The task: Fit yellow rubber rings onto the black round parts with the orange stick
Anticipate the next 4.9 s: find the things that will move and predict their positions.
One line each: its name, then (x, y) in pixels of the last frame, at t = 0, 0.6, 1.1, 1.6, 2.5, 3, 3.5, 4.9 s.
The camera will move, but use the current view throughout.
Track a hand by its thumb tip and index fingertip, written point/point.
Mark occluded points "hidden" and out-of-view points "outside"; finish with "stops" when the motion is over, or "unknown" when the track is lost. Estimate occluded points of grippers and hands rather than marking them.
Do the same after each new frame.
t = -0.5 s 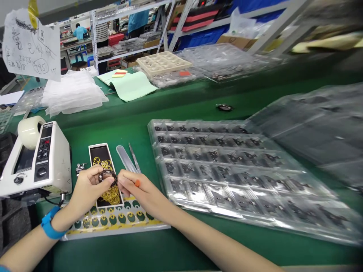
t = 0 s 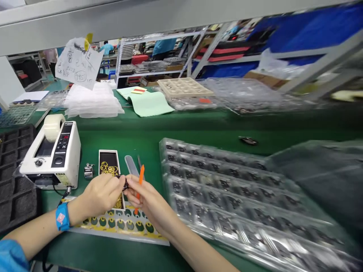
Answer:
orange stick: (140, 189) (142, 197) (141, 194) (140, 191) (154, 192) (157, 183) (157, 184) (159, 185)
black round part with yellow ring: (124, 184) (130, 188) (117, 183) (121, 188) (131, 189) (137, 189) (138, 190) (133, 196)
left hand: (126, 186)/(131, 178) (121, 191)/(121, 186) (119, 214)/(116, 192) (46, 208)/(51, 206) (85, 180)/(80, 190) (133, 186)/(124, 199) (133, 185)/(126, 198) (151, 214)/(155, 197)
right hand: (130, 177)/(130, 191) (122, 185)/(124, 192) unknown

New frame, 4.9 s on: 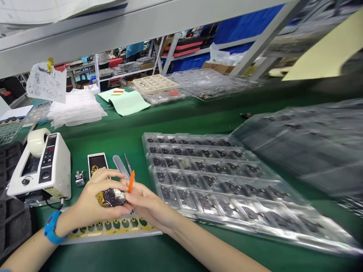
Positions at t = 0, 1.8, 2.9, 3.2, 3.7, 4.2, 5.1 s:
orange stick: (132, 182) (141, 166) (141, 213) (154, 197) (148, 204) (154, 195) (126, 183)
black round part with yellow ring: (112, 198) (73, 190) (109, 174) (114, 179) (112, 181) (106, 182) (108, 176)
left hand: (129, 210)/(130, 194) (57, 184)/(66, 175) (105, 171)/(109, 163) (112, 177)/(114, 167) (116, 180)/(115, 170) (115, 179)/(113, 176) (113, 184)/(113, 166)
right hand: (126, 195)/(123, 196) (137, 152)/(128, 174) (124, 203)/(115, 202) (128, 184)/(123, 183) (130, 189)/(119, 188) (143, 180)/(133, 194) (115, 173)/(113, 179)

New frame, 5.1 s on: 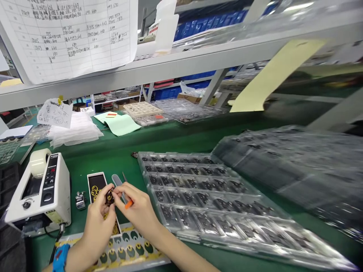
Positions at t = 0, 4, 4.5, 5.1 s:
orange stick: (129, 204) (216, 172) (198, 168) (120, 184)
right hand: (117, 193)/(115, 200) (219, 173)/(207, 173) (197, 167)/(197, 166) (109, 169)/(101, 175)

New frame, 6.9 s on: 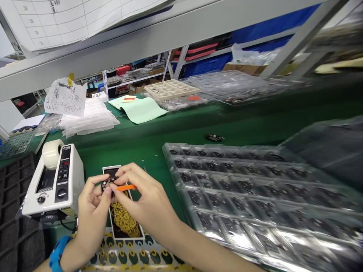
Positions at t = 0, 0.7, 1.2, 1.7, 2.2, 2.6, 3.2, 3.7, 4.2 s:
orange stick: (127, 188) (123, 199) (139, 206) (140, 208) (136, 204) (149, 193) (142, 219) (142, 200) (136, 178)
black round part: (109, 186) (108, 186) (111, 191) (111, 193) (112, 191) (107, 196) (103, 198) (106, 191) (95, 185)
small flat gray insert: (113, 187) (113, 192) (114, 196) (113, 198) (112, 200) (111, 202) hidden hidden hidden
left hand: (114, 184)/(109, 178) (113, 185)/(111, 186) (115, 185)/(111, 187) (112, 191)/(114, 181) (115, 190)/(112, 182) (115, 190)/(108, 189) (109, 198)/(107, 197) (116, 187)/(111, 193) (103, 181)/(110, 180)
right hand: (118, 184)/(118, 189) (116, 184)/(111, 183) (122, 183)/(114, 186) (122, 187)/(113, 190) (119, 186)/(114, 188) (122, 179)/(121, 187) (115, 192)/(122, 206) (113, 187)/(132, 202) (108, 177)/(123, 195)

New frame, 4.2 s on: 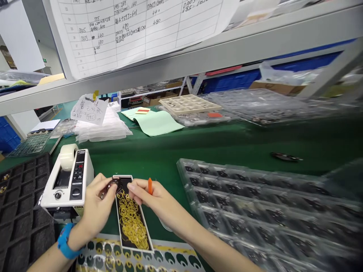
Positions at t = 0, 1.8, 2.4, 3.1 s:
orange stick: (150, 187) (159, 180) (159, 185) (158, 184)
black round part: (109, 188) (133, 188) (134, 193) (133, 190)
left hand: (117, 185)/(123, 186) (128, 212)/(115, 234) (130, 191)/(124, 211) (116, 185)/(104, 202)
right hand: (123, 181)/(135, 202) (144, 185)/(150, 196) (145, 189)/(150, 201) (146, 186)/(151, 198)

